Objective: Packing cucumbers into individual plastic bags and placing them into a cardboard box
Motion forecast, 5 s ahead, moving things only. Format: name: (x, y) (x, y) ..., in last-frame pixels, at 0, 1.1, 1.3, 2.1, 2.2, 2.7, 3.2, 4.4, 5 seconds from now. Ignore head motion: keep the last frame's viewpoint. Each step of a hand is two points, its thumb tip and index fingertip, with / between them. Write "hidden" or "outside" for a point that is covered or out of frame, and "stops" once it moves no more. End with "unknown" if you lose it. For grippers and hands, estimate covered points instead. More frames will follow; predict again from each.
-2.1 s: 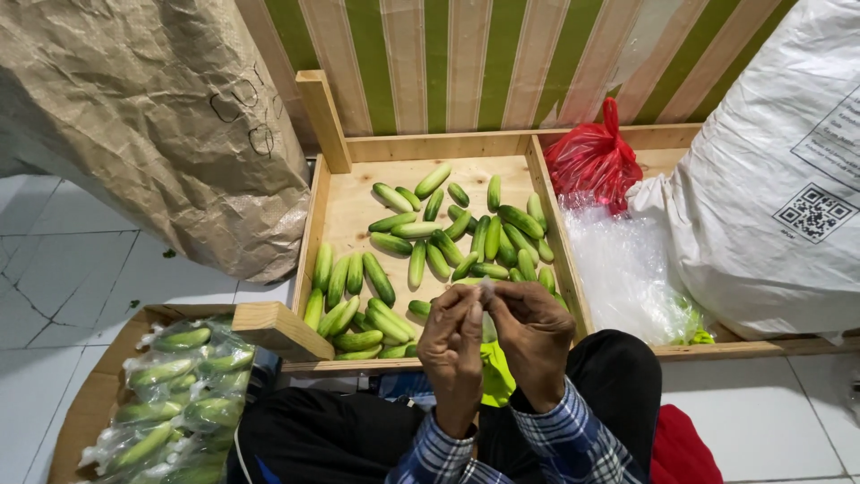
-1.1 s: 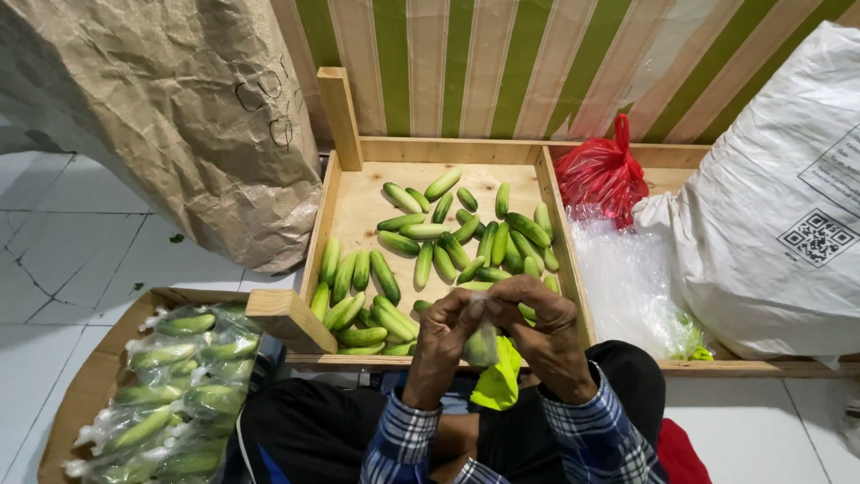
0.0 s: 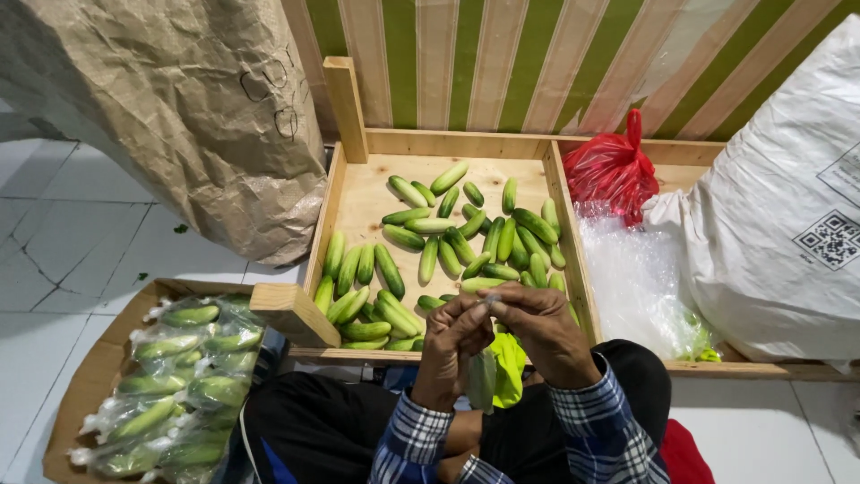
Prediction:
cucumber in clear plastic bag: (481, 374) (467, 338) (465, 325) (441, 329) (440, 332) (435, 326) (448, 341) (439, 337) (433, 346)
left hand: (482, 306)/(485, 320) (452, 313)/(485, 316) (453, 311)/(480, 311) (441, 336)/(458, 323) (443, 341)/(457, 327) (436, 350)/(432, 357) (435, 330)/(440, 320) (429, 334)/(430, 319) (428, 342)/(421, 334)
right hand: (494, 309)/(483, 296) (478, 312)/(474, 299) (476, 343)/(472, 335) (475, 361)/(470, 355) (472, 363)/(467, 357) (459, 372)/(455, 369) (445, 322)/(443, 314) (444, 322)/(450, 318) (436, 334)/(432, 327)

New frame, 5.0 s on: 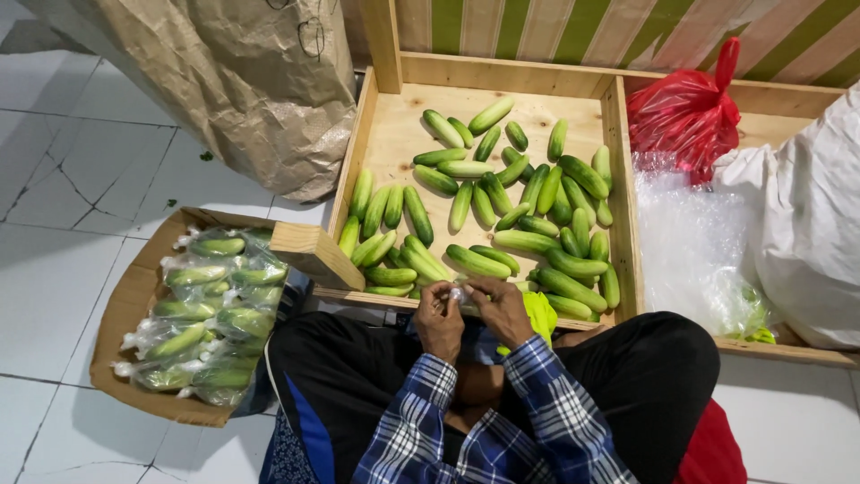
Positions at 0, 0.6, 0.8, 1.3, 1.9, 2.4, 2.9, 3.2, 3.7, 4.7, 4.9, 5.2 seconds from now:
left hand: (455, 294)/(449, 285) (455, 303)/(455, 292) (456, 303)/(455, 290) (452, 307)/(456, 298) (453, 309)/(457, 300) (453, 305)/(458, 295) (464, 300)/(461, 288) (455, 300)/(455, 290) (453, 294)/(447, 289) (459, 297)/(460, 289) stops
right hand: (465, 287)/(461, 279) (463, 307)/(458, 295) (464, 305)/(460, 296) (464, 305)/(461, 293) (468, 310)/(460, 304) (469, 312)/(460, 300) (467, 295)/(465, 293) (458, 308)/(454, 301) (458, 309)/(455, 299) (471, 292)/(463, 287) stops

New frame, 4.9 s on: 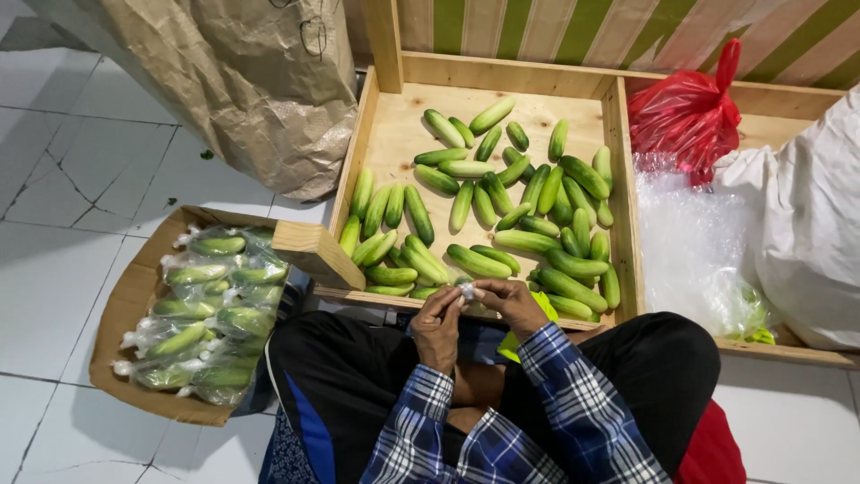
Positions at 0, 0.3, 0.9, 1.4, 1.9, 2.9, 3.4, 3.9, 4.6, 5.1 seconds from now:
cucumber in clear plastic bag: (464, 288) (462, 287) (457, 292) (445, 287) (441, 287) (450, 287) (412, 314) (298, 352) (167, 378) (195, 347)
left hand: (460, 299)/(458, 288) (458, 297)/(455, 287) (464, 299)/(461, 292) (459, 297)/(454, 294) (447, 297)/(442, 298) (451, 295)/(445, 295) (388, 302)/(388, 301) (306, 336)/(286, 324) (175, 363)/(169, 368) (186, 336)/(185, 341)
right hand: (470, 292)/(466, 283) (468, 293)/(470, 283) (465, 293)/(460, 290) (457, 286)/(453, 286) (456, 297)/(464, 281) (481, 281)/(480, 267) (467, 280)/(451, 272) (366, 306)/(361, 300) (230, 367)/(249, 337) (234, 343)/(247, 328)

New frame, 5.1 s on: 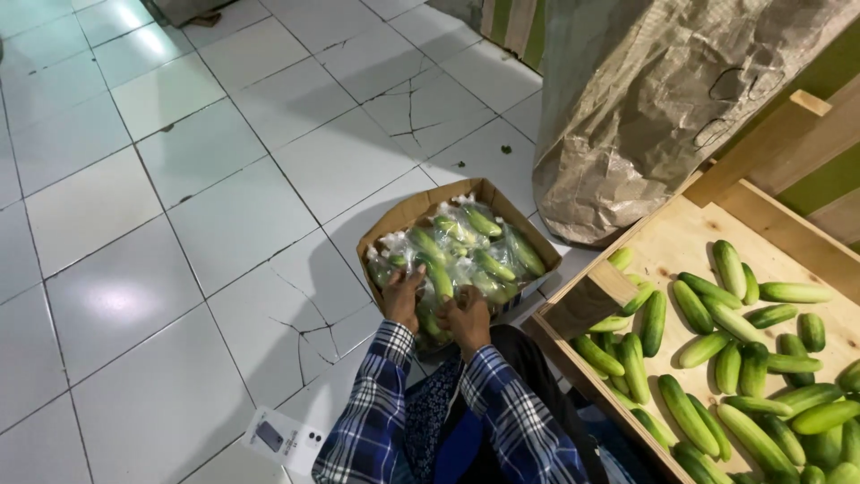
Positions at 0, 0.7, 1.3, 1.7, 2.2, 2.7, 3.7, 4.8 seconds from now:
cucumber in clear plastic bag: (438, 281) (430, 245) stops
left hand: (426, 265)/(416, 266) (420, 245)/(403, 230) (428, 257)/(423, 238) (427, 261)/(423, 237) (430, 262)/(420, 235) (433, 265)/(424, 240) (617, 361)/(618, 354) (683, 409)/(693, 398)
right hand: (443, 295)/(453, 290) (425, 276)/(439, 258) (439, 278)/(434, 262) (433, 278)/(442, 257) (438, 283)/(442, 262) (439, 279)/(455, 264) (619, 367)/(606, 355) (687, 406)/(700, 395)

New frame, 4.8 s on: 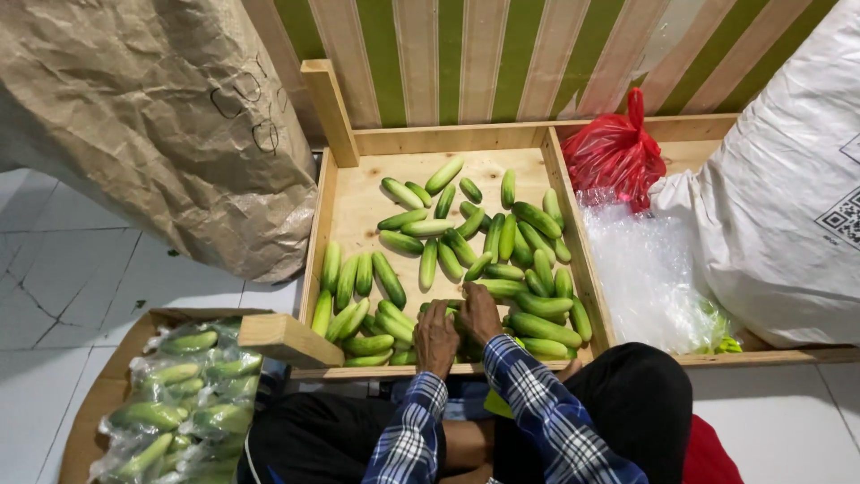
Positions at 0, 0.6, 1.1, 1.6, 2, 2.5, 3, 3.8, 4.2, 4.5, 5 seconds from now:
neon yellow-green cloth: (497, 401) (497, 401) (497, 401) (497, 401) (494, 359) (504, 377) (501, 376) (453, 471) (458, 431) (473, 410) (453, 434)
green cucumber: (460, 247) (462, 246) (464, 305) (478, 319) (433, 336) (427, 372) (485, 419) (448, 400) (449, 418) (462, 427) (464, 402)
left hand: (449, 315)/(449, 300) (452, 323)/(451, 312) (453, 336)/(443, 290) (473, 327)/(464, 298) (424, 326)/(411, 304) (409, 346)/(416, 323) (463, 375)/(468, 350) (424, 380)/(436, 348) (428, 382)/(435, 349) (456, 408)/(443, 377) (435, 390)/(456, 355)
right hand: (463, 301)/(463, 286) (454, 272)/(458, 253) (453, 302)/(453, 301) (464, 307)/(463, 312) (490, 364)/(500, 348) (513, 379)/(513, 364) (500, 379)/(503, 345) outside/(454, 474) (475, 441)/(468, 417) (485, 414)/(479, 384) (469, 454)/(461, 431)

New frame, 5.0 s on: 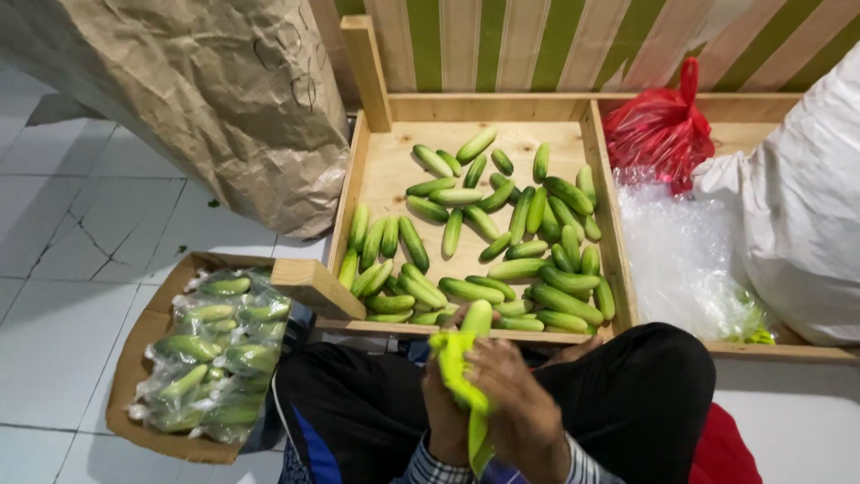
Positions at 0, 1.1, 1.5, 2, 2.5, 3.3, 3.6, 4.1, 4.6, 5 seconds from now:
neon yellow-green cloth: (460, 374) (452, 403) (470, 351) (492, 315) (498, 315) (510, 327) (499, 363) (510, 368) stops
green cucumber: (473, 350) (465, 341) (461, 344) (476, 353) (484, 354) (446, 330) (455, 326) (444, 338) (435, 342) (443, 340)
left hand: (447, 342)/(470, 313) (446, 329)/(459, 305) (445, 326)/(454, 306) (461, 324)/(471, 306) (472, 322)/(479, 305) (433, 320)/(453, 317) (439, 311)/(464, 308) (428, 323)/(452, 320) (419, 326)/(443, 322) (426, 324)/(451, 323)
right hand: (474, 400)/(468, 378) (479, 449)/(455, 417) (489, 381)/(481, 348) (505, 336)/(498, 305) (523, 342)/(504, 309) (535, 349)/(527, 318) (517, 376)/(502, 349) (646, 263)/(659, 265) (643, 257)/(639, 257) (655, 235)/(665, 241)

